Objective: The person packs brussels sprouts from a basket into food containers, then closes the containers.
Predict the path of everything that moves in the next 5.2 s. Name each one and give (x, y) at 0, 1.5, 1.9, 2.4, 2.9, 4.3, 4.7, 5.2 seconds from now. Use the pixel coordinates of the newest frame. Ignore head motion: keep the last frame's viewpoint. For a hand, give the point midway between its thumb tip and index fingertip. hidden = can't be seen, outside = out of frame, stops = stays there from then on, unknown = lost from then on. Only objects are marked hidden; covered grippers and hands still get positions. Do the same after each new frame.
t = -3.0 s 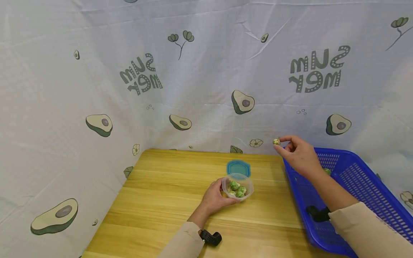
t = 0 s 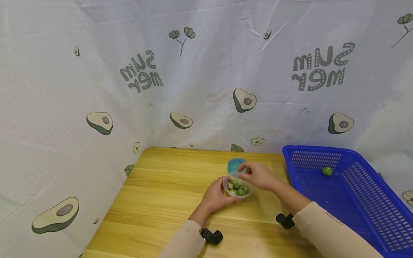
large green brussels sprout: (327, 171) (326, 170) (327, 172) (327, 172) (330, 167) (312, 144) (297, 145) (276, 152)
right hand: (246, 176) (341, 164) (341, 171) (341, 173) (343, 168) (321, 146) (307, 148) (285, 157)

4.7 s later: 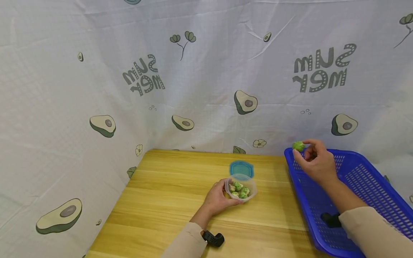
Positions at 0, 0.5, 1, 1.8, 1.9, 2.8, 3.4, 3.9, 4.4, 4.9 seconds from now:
large green brussels sprout: (299, 147) (277, 154) (261, 174) (247, 175) (245, 178) (240, 187) stops
light green brussels sprout with white stem: hidden hidden hidden hidden hidden (293, 180) (293, 180) (294, 179) (294, 179) (300, 163)
blue plastic basket: (351, 202) (351, 202) (351, 202) (344, 203) stops
right hand: (309, 150) (287, 159) (270, 177) (255, 179) (254, 182) (255, 179) (299, 155) (306, 182) (305, 182) (312, 166)

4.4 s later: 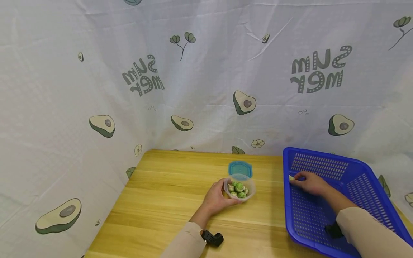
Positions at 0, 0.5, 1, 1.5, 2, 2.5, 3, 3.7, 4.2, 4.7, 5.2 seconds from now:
light green brussels sprout with white stem: (292, 178) (298, 163) (295, 153) (274, 158) (250, 181) (241, 191) stops
blue plastic basket: (339, 204) (339, 204) (339, 204) (339, 204) (339, 204) (339, 204) (339, 204) (339, 204) (339, 204) (342, 202) (348, 195)
left hand: (244, 193) (244, 193) (244, 193) (244, 193) (243, 192) (243, 192) (243, 193) (244, 192) (243, 189) (242, 189) (236, 180)
right hand: (303, 182) (309, 166) (306, 155) (283, 162) (260, 184) (251, 195) (251, 193) (258, 171) (248, 177) (269, 179) (286, 182)

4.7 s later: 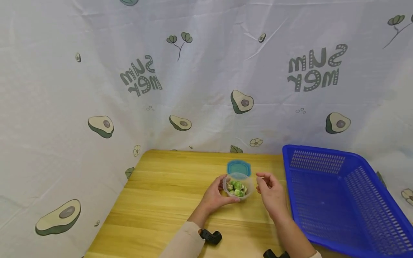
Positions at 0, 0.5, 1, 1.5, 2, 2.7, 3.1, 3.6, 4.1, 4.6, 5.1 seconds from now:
teal plastic lid: (239, 169) (239, 169) (239, 169) (239, 168) (239, 159) (241, 178) (238, 184) stops
blue plastic basket: (339, 199) (345, 192) stops
left hand: (240, 188) (235, 179) (231, 169) (236, 172) (236, 162) (236, 184) stops
right hand: (267, 177) (284, 180) (265, 176) (260, 175) (260, 166) (263, 179) (260, 184) (254, 182) stops

